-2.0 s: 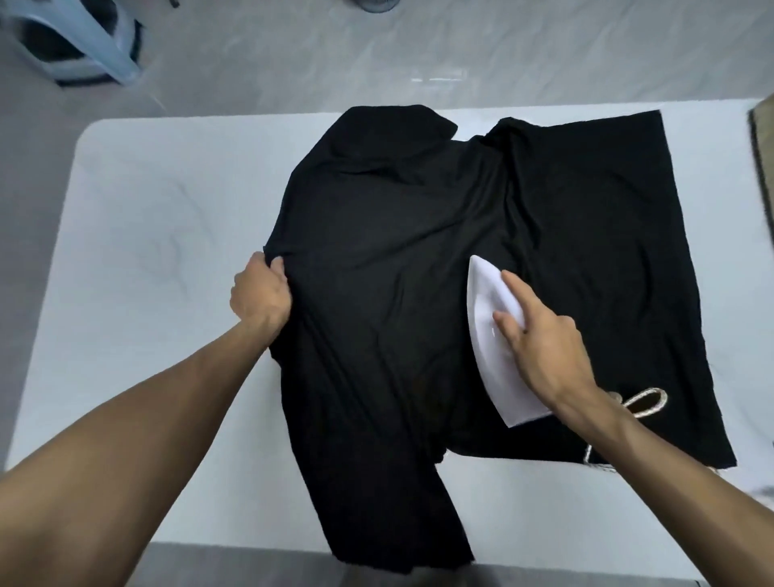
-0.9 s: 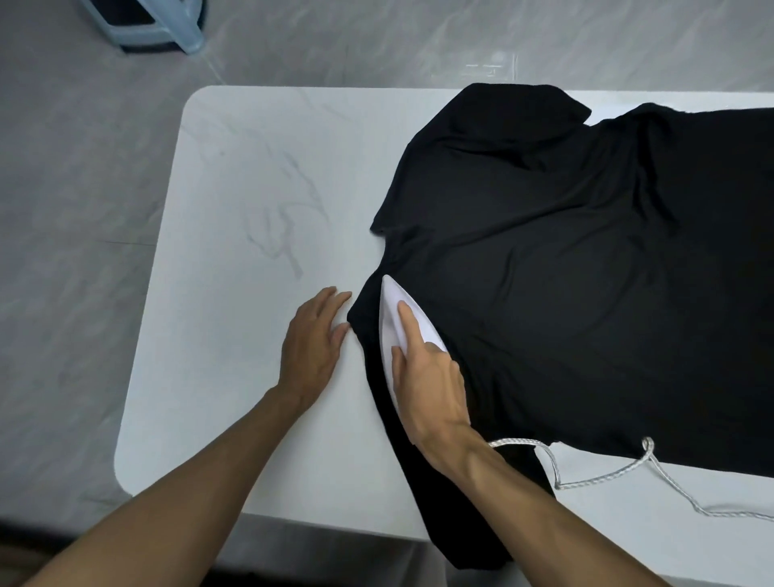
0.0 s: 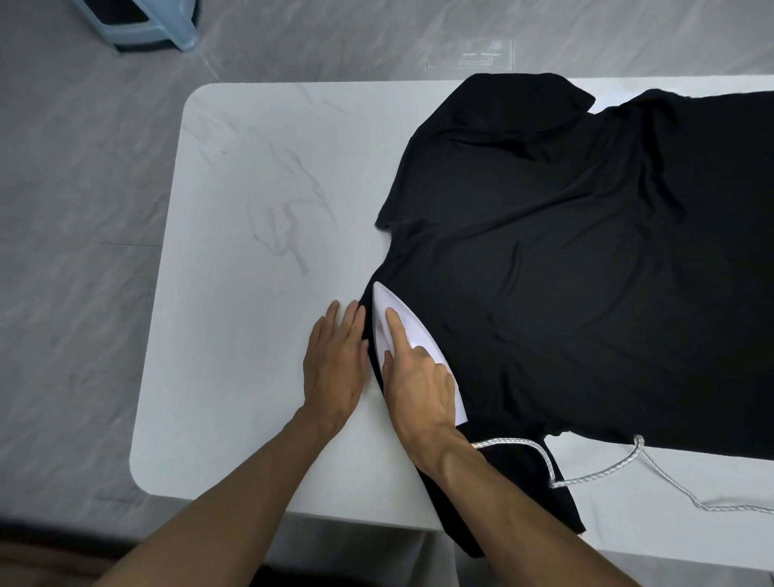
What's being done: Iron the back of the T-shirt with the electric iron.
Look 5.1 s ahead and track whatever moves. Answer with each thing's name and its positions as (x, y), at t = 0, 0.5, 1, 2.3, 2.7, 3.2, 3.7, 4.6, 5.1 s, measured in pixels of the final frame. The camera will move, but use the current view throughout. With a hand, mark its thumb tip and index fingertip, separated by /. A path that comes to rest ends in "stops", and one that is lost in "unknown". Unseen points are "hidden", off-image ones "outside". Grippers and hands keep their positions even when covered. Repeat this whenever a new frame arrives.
white and lilac electric iron: (414, 357) (414, 357) (458, 359) (504, 362) (544, 365) (545, 363) (581, 369) (591, 362) (623, 371)
left hand: (360, 345)/(356, 311) (360, 342)/(353, 303) (359, 339)/(351, 298) (433, 333)/(420, 302) (454, 337)/(432, 304) (447, 341)/(429, 306) (442, 341)/(428, 309) (483, 338)/(453, 306) (484, 338)/(457, 305)
right hand: (400, 355)/(403, 303) (401, 357)/(402, 302) (460, 358)/(467, 301) (495, 349)/(507, 298) (539, 350)/(558, 302) (536, 342)/(543, 292) (568, 353)/(577, 302) (585, 348)/(601, 300) (626, 357)/(638, 307)

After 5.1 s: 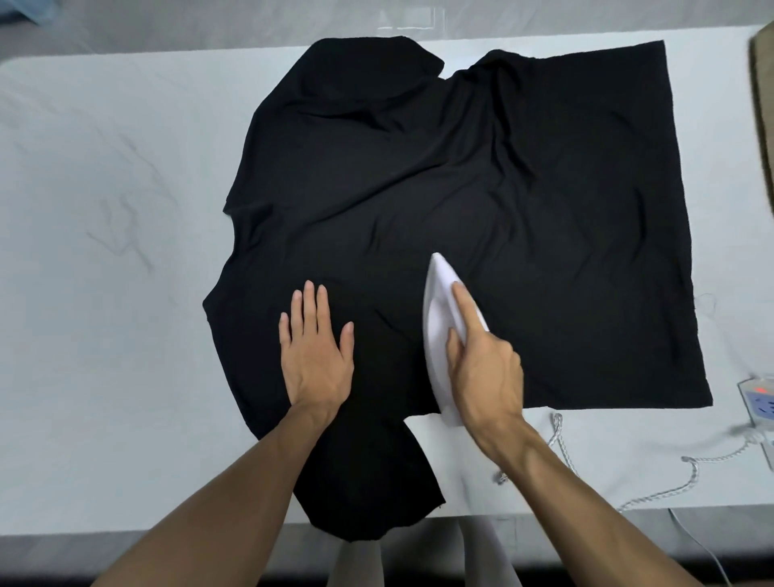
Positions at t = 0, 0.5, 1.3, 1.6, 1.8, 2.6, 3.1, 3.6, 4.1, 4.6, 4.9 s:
white and lilac electric iron: (457, 343) (489, 343) (567, 344) (597, 345) (600, 346) (687, 349) (671, 354) (704, 355) (649, 356) (370, 401) (367, 404)
left hand: (344, 322)/(315, 290) (438, 316)/(421, 284) (452, 319)/(420, 281) (459, 320)/(434, 283) (515, 309)/(496, 274) (578, 321)/(559, 282) (578, 321)/(566, 287) (589, 324)/(567, 285) (482, 320)/(490, 283) (261, 353)/(255, 320) (256, 354)/(247, 321)
right hand: (460, 327)/(468, 276) (486, 328)/(500, 276) (568, 326)/(585, 275) (600, 329)/(614, 281) (596, 328)/(614, 280) (695, 329)/(709, 282) (675, 338)/(686, 288) (708, 337)/(728, 289) (638, 333)/(656, 286) (332, 417)/(326, 382) (335, 415)/(329, 382)

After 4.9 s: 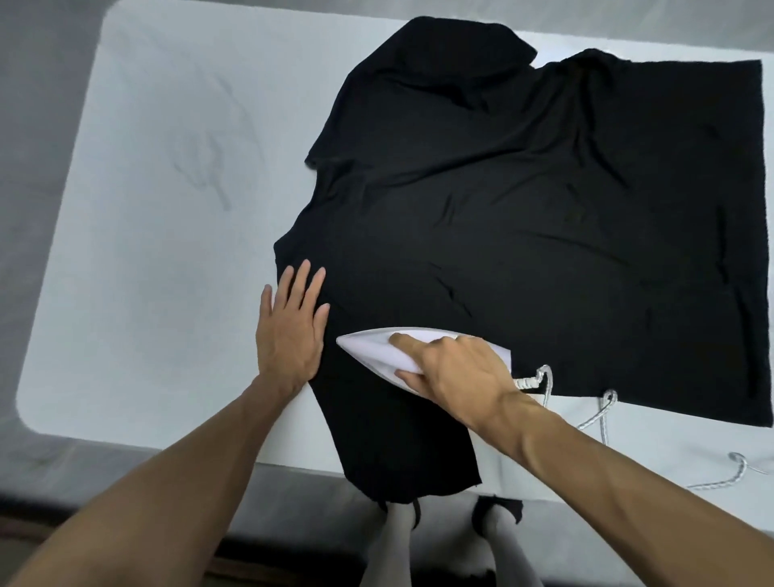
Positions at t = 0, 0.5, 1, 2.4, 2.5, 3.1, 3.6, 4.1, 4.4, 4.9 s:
white and lilac electric iron: (428, 359) (495, 375) (575, 391) (744, 417) (743, 416) outside outside outside outside (722, 305)
black printed T-shirt: (522, 230) (522, 230) (522, 230) (522, 230) (522, 230) (522, 230) (522, 230) (537, 228) (548, 228) (548, 215)
left hand: (316, 302)/(311, 270) (383, 308)/(380, 276) (401, 312)/(394, 283) (507, 336)/(475, 308) (545, 338)/(518, 304) (643, 369)/(622, 317) (644, 368)/(625, 315) (626, 358)/(612, 300) (598, 312)/(594, 259) (555, 273)/(540, 224)
right hand: (397, 363)/(391, 333) (469, 374)/(461, 338) (560, 388)/(553, 355) (749, 392)/(751, 368) (749, 392)/(750, 370) outside outside outside outside (746, 263)/(735, 250)

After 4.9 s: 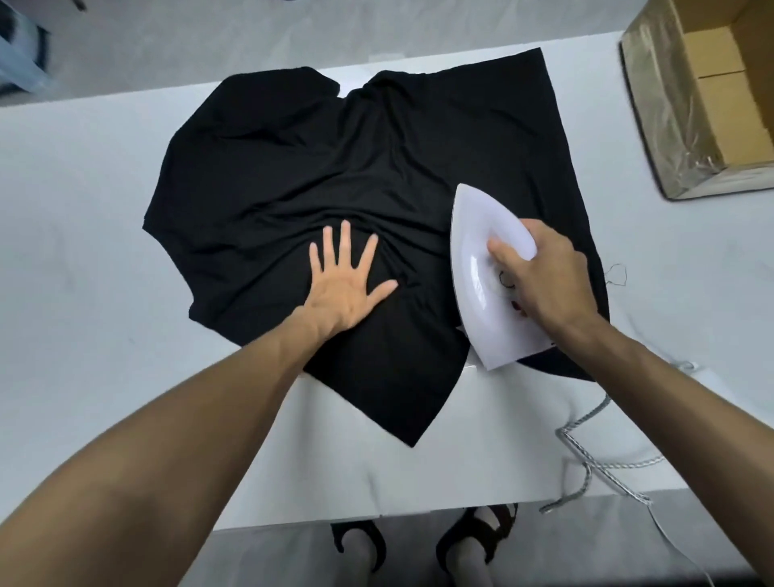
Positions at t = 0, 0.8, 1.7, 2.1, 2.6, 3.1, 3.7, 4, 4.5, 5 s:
white and lilac electric iron: (499, 278) (275, 361) (298, 362) (282, 341) (270, 335) (305, 359) (329, 370) (373, 387) (434, 428) (354, 353)
left hand: (390, 278)/(371, 235) (242, 294)/(251, 280) (278, 294)/(282, 260) (291, 290)/(302, 260) (289, 288)/(302, 259) (295, 291)/(301, 258) (323, 315)/(325, 277) (323, 318)/(325, 279) (322, 317)/(323, 280) (311, 320)/(307, 281)
right hand: (497, 235)/(501, 224) (291, 353)/(278, 339) (321, 408)/(342, 377) (280, 359)/(311, 338) (284, 375)/(306, 346) (322, 405)/(344, 376) (344, 423)/(366, 392) (392, 441)/(407, 408) (445, 482)/(457, 441) (337, 378)/(356, 342)

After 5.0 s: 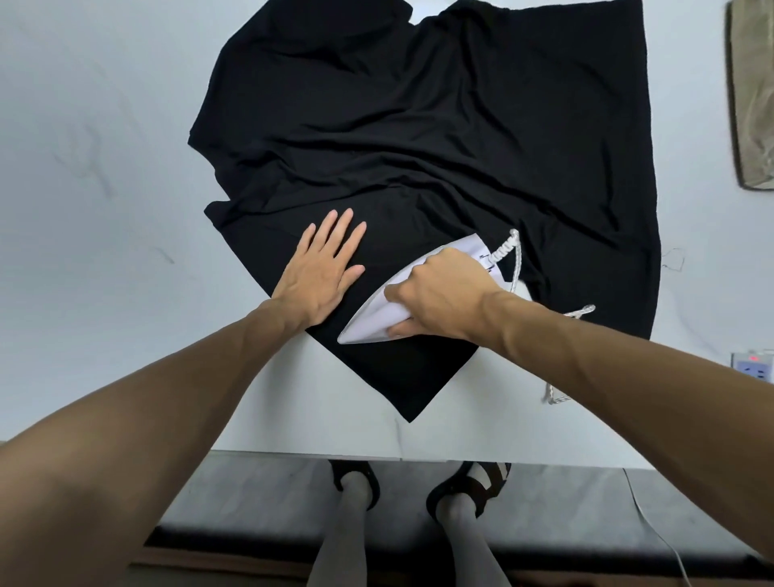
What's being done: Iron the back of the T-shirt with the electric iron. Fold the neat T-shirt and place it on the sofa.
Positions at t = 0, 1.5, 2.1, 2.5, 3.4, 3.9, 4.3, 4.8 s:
white and lilac electric iron: (426, 295) (463, 370) outside outside outside stops
black printed T-shirt: (429, 163) (429, 163) (429, 163) (429, 163) (429, 163) (429, 163) (434, 174) (408, 181)
left hand: (357, 264)/(356, 223) (351, 276)/(355, 221) (561, 195)/(551, 181) (662, 264)/(636, 230) (638, 267)/(621, 239) (446, 205)/(426, 187) (246, 217)/(229, 234) (215, 220)/(220, 230)
right hand: (387, 323)/(407, 290) (433, 413)/(451, 377) outside outside outside (625, 210)/(601, 211) (337, 172)/(325, 170) (212, 113)/(200, 111)

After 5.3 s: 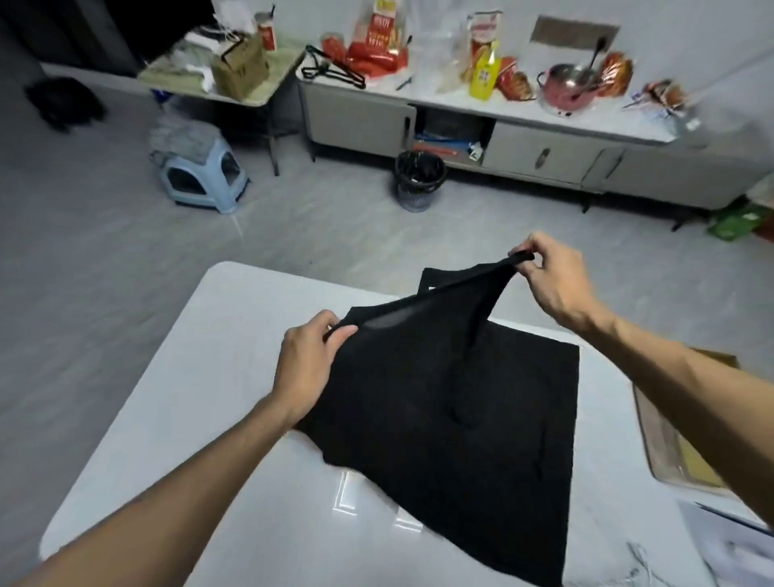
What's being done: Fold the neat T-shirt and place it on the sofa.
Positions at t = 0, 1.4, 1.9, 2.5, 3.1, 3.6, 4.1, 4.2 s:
black printed T-shirt: (453, 405) (503, 259) (488, 426) (411, 463) stops
left hand: (352, 322)/(339, 338) outside (325, 514)/(313, 478) outside/(341, 577) (488, 510)/(490, 510) (435, 528)/(420, 516) (435, 527)/(425, 514) (414, 528)/(405, 508)
right hand: (517, 260)/(516, 258) outside (770, 551)/(718, 538) outside (575, 536)/(586, 549) outside/(504, 580) outside outside

